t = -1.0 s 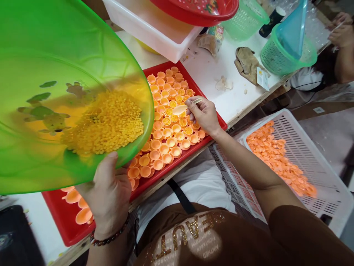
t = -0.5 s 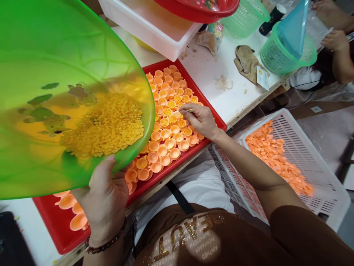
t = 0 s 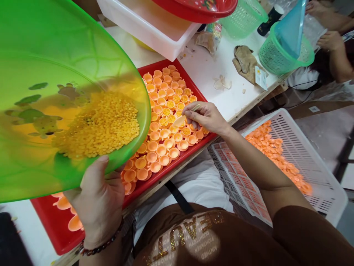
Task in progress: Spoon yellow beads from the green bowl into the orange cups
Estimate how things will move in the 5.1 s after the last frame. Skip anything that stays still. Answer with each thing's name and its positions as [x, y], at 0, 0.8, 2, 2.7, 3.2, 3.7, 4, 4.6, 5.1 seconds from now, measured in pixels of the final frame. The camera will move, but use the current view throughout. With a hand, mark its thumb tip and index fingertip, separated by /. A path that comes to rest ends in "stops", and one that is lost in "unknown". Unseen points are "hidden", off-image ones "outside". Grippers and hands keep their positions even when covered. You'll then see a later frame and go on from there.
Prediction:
large green plastic bowl: [54, 102] [68, 79] [85, 87] [82, 120] [122, 102] [119, 117] [132, 116] [130, 98] [131, 110]
small cream plastic spoon: [185, 117] [171, 120] [173, 124] [189, 133] [188, 124] [211, 127] [211, 133] [196, 129] [220, 128]
left hand: [116, 155]/[72, 143] [147, 156]/[128, 145] [154, 162]/[138, 148] [131, 174]/[110, 159] [171, 166]/[153, 151] [154, 171]/[133, 154] [161, 169]/[142, 156] [173, 164]/[154, 148] [160, 168]/[143, 154]
right hand: [184, 110]/[184, 113] [166, 113]/[169, 119] [167, 118]/[171, 123] [187, 132]/[189, 133] [182, 118]/[186, 124] [211, 120]/[209, 125] [210, 133]/[207, 133] [197, 118]/[199, 125] [219, 126]/[217, 128]

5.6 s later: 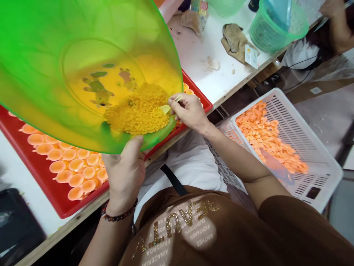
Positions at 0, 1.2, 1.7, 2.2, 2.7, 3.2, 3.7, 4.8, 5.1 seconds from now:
large green plastic bowl: [90, 68] [74, 90] [58, 106] [14, 83] [4, 100] [3, 103] outside outside outside
small cream plastic spoon: [170, 105] [159, 111] [179, 109] [149, 106] [152, 104] [153, 106] [140, 105] [128, 107] [142, 97]
left hand: [145, 134]/[133, 127] [129, 143]/[111, 135] [118, 156]/[89, 143] [115, 148]/[101, 144] [97, 152]/[76, 150] [97, 156]/[71, 147] [98, 146]/[81, 138] [92, 146]/[65, 134] [63, 156]/[24, 152]
right hand: [165, 97]/[169, 103] [153, 104]/[159, 110] [175, 106]/[177, 110] [141, 101]/[147, 107] [148, 92]/[155, 102] [150, 105]/[151, 109] [132, 93]/[143, 102] [115, 97]/[129, 105] [134, 88]/[143, 95]

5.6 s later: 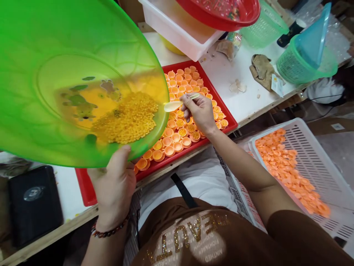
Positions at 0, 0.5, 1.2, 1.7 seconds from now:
large green plastic bowl: [76, 81] [73, 70] [69, 53] [77, 59]
small cream plastic spoon: [179, 103] [173, 105] [174, 96] [180, 96]
right hand: [180, 95]/[180, 102] [173, 95]/[176, 103] [173, 93]/[172, 98] [181, 88]/[182, 95]

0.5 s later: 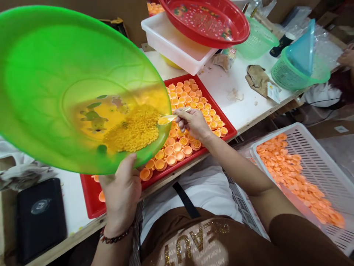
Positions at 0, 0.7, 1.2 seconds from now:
large green plastic bowl: [86, 94] [83, 81] [89, 85]
small cream plastic spoon: [173, 117] [173, 108] [179, 108]
right hand: [173, 108]/[176, 114] [173, 106]/[172, 110] [180, 100]/[181, 106]

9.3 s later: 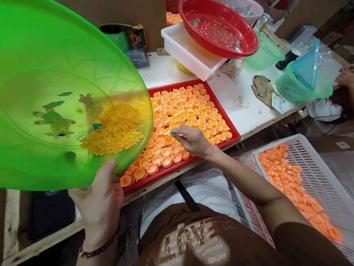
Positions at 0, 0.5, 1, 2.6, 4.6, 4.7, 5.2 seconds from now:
large green plastic bowl: [60, 98] [97, 84] [67, 98] [135, 91] [116, 100] [118, 97] [101, 101]
small cream plastic spoon: [177, 134] [165, 123] [180, 130] [186, 131] [194, 133] [192, 131] [179, 134]
left hand: [119, 158]/[92, 144] [149, 149]/[130, 137] [123, 155]/[98, 144] [170, 156]/[156, 145] [155, 160]/[140, 148] [157, 159]/[142, 148] [145, 160]/[124, 147]
right hand: [173, 137]/[170, 138] [161, 117]/[163, 124] [177, 128]/[178, 131] [185, 127]/[185, 132] [195, 134]/[192, 136] [192, 131]/[189, 134] [181, 127]/[182, 131]

